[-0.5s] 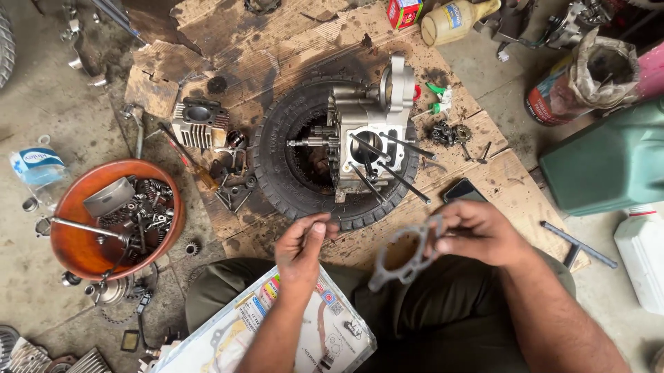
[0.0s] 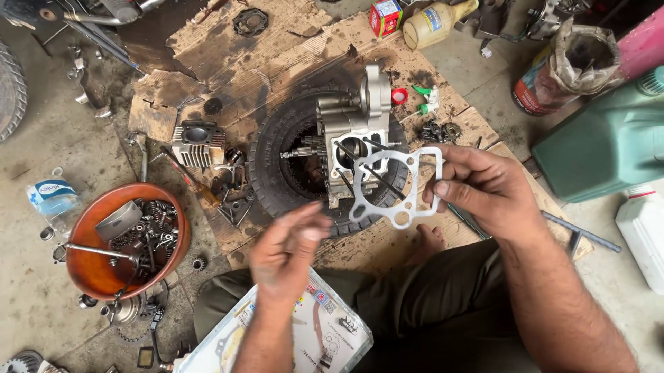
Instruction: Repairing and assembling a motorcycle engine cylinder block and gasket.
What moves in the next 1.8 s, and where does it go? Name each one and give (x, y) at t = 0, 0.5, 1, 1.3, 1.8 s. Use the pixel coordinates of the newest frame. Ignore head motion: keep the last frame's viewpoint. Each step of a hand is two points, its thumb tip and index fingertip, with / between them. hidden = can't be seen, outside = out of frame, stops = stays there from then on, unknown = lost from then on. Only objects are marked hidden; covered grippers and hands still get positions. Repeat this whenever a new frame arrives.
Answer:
grey cylinder base gasket: (396, 186) (390, 182) (453, 227) (420, 218) (434, 217)
left hand: (314, 229)/(312, 209) (356, 217)/(346, 191) (323, 233)/(315, 215) (320, 215)/(316, 205) (223, 204)/(224, 202)
right hand: (445, 188)/(431, 151) (436, 184)/(429, 141) (461, 205)/(448, 194) (435, 211)/(433, 210) (450, 203)/(447, 197)

